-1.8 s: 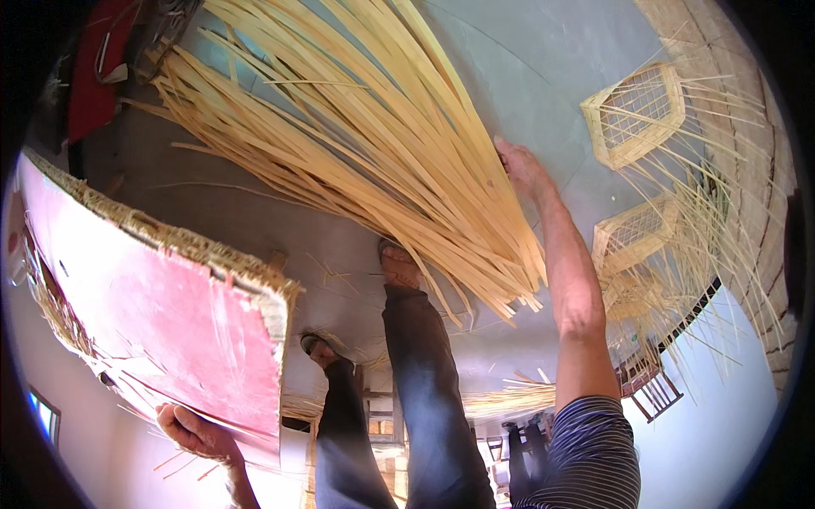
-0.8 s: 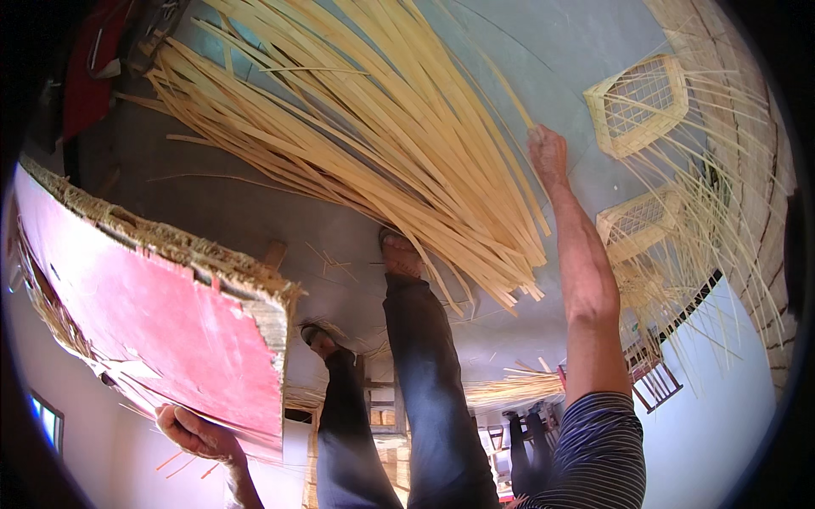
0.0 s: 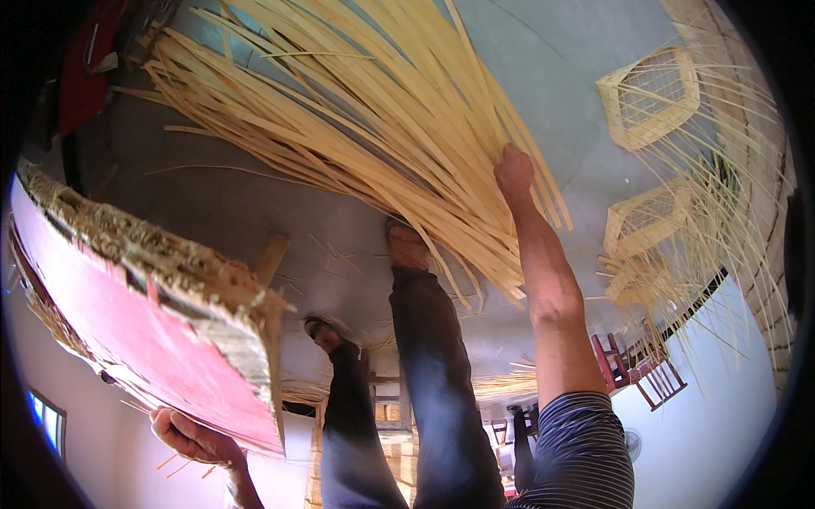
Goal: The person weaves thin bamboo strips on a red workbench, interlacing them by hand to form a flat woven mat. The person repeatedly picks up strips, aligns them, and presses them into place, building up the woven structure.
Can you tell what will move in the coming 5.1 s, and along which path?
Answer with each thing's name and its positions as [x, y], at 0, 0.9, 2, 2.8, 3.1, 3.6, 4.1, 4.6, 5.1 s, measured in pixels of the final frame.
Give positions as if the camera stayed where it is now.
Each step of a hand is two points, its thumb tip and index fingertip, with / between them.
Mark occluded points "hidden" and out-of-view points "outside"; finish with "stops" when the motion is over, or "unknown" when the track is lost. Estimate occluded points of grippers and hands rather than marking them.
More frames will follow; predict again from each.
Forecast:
wide flat bamboo strip: hidden [506, 127] hidden hidden [98, 427] [88, 381] [114, 415] [196, 474] [247, 496]
small bunch of wide bamboo strips: hidden [501, 125] hidden [93, 430] [111, 384] [129, 363] [97, 358] stops

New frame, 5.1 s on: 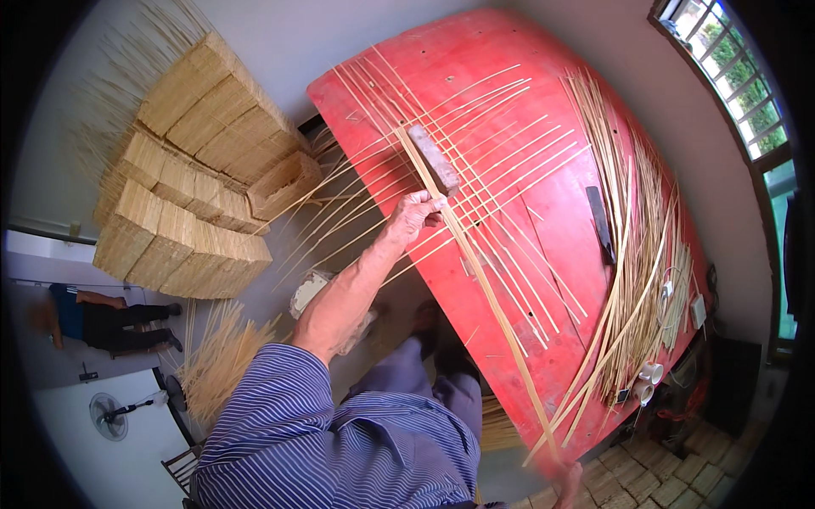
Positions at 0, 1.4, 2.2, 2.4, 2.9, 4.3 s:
wide flat bamboo strip: [481, 280] [476, 361] [454, 330] [449, 317] [447, 314] [425, 280]
left hand: [443, 198]/[441, 203] [385, 271]/[383, 254] [373, 256]/[372, 260] [368, 237]/[367, 236] [372, 237]/[367, 239] [349, 198]/[352, 197]
right hand: [559, 463]/[559, 467] [437, 329]/[437, 337] [414, 298]/[414, 307] [422, 303]/[424, 310] [427, 303]/[426, 311] [428, 292]/[427, 298]

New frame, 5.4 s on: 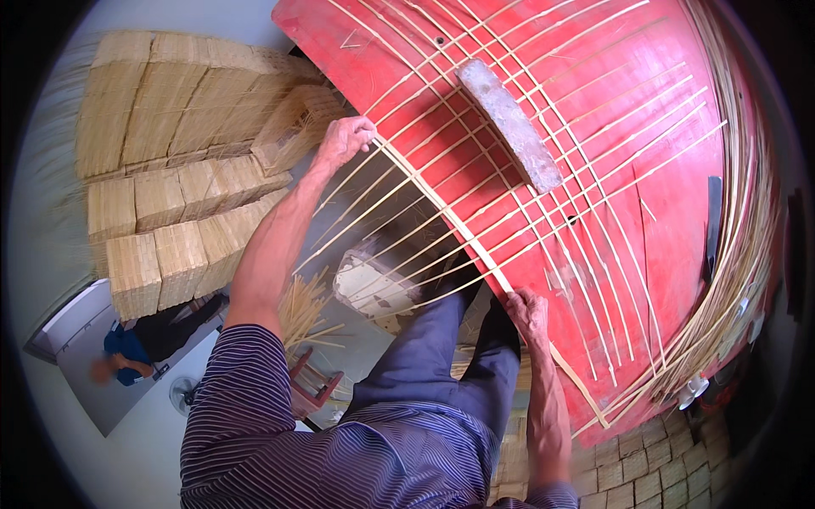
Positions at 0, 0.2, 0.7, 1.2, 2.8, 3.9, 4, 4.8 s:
wide flat bamboo strip: [497, 272] [506, 263] [496, 244] [501, 234] [513, 231] [510, 225] stops
left hand: [373, 133]/[373, 135] [391, 117]/[389, 117] [396, 112]/[396, 114] [398, 105]/[400, 106] [413, 139]/[405, 127] [430, 134]/[428, 133] [429, 136]/[427, 134] [431, 131]/[431, 129]
right hand: [512, 293]/[511, 300] [521, 285]/[524, 292] [493, 244]/[512, 227] [500, 237]/[518, 224] [510, 227]/[523, 222] stops

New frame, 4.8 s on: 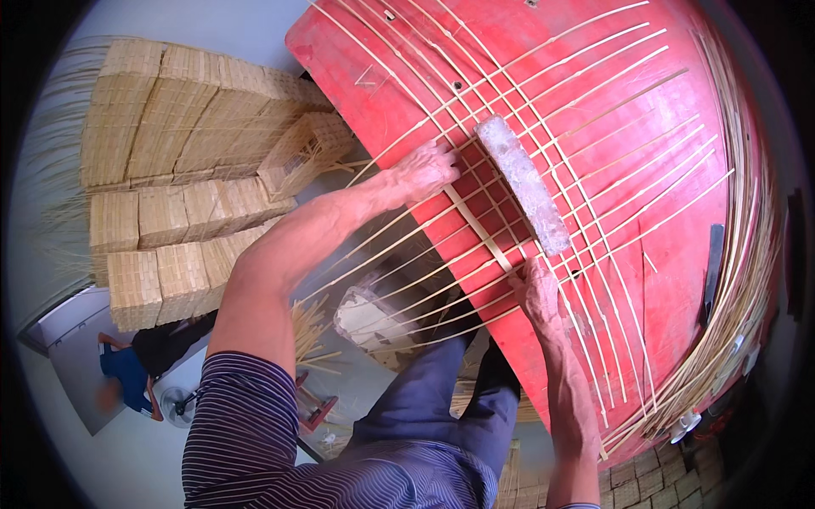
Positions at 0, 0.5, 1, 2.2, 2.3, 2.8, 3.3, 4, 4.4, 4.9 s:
wide flat bamboo strip: [514, 276] [514, 276] [511, 268] [521, 262] [519, 264] [510, 250] [506, 252] [536, 294] [540, 305] [542, 315]
left hand: [442, 180]/[443, 177] [447, 173]/[450, 168] [468, 197]/[473, 186] [462, 191]/[463, 189] [454, 193]/[459, 190] [458, 192]/[457, 189] [448, 193]/[448, 191] [508, 287]/[511, 278] [530, 286]/[526, 277] [527, 280]/[523, 276]
right hand: [513, 279]/[528, 275] [513, 279]/[528, 272] [514, 282]/[530, 268] [530, 275]/[532, 262] [525, 273]/[529, 264] [502, 255]/[519, 238] [504, 244]/[513, 241] [539, 359]/[557, 346] [547, 364]/[567, 351] [556, 360]/[565, 356]

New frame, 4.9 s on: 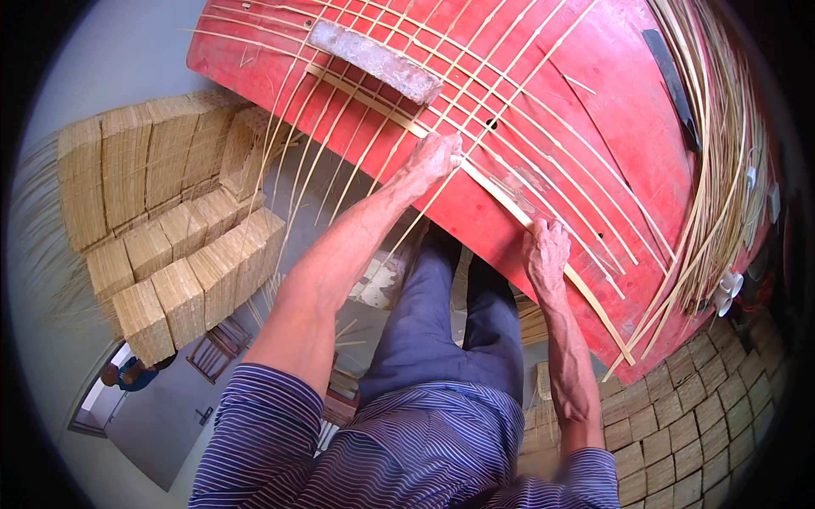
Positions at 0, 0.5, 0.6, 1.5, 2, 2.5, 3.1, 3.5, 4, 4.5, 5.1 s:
wide flat bamboo strip: [490, 188] [484, 187] [484, 187] [483, 189] [523, 218] [534, 228] [527, 221] [526, 226] [531, 247] [571, 269] [568, 267]
left hand: [457, 157]/[451, 155] [458, 160]/[450, 154] [461, 159]/[454, 153] [460, 159]/[452, 153] [503, 208]/[496, 199] [516, 212]/[509, 207] [521, 211]/[513, 205] [524, 214]/[516, 213] [504, 208]/[492, 202] stops
right hand: [531, 235]/[540, 228] [480, 182]/[477, 193] [474, 178]/[469, 189] [483, 192]/[481, 202] [554, 246]/[558, 256] [549, 239]/[556, 253] [535, 234]/[529, 241] [522, 227]/[520, 238] [553, 282]/[550, 292] [612, 319]/[610, 322] [608, 315]/[608, 320]

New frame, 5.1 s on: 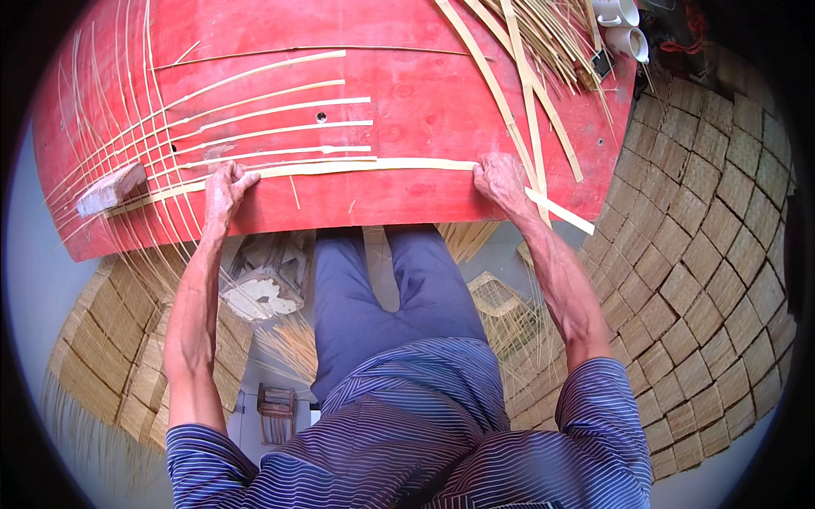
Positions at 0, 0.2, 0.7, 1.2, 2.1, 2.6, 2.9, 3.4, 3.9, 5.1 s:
wide flat bamboo strip: [357, 165] [355, 165] [371, 164] [400, 163] [402, 162] [403, 161] [402, 160] [402, 162] [371, 162] [305, 162]
left hand: [255, 176]/[238, 184] [257, 175]/[240, 183] [256, 173]/[237, 183] [249, 174]/[233, 186] [248, 172]/[232, 184] [247, 173]/[231, 184] [247, 173]/[230, 184] [249, 173]/[232, 185] [244, 180]/[230, 186] [272, 170]/[254, 173]
right hand: [478, 167]/[486, 171] [478, 167]/[486, 167] [493, 172]/[496, 172] [547, 175]/[553, 181] [545, 174]/[550, 179] [545, 172]/[548, 178] [542, 172]/[545, 174] [539, 172]/[543, 174] [546, 141]/[550, 132] [740, 176]/[730, 165]

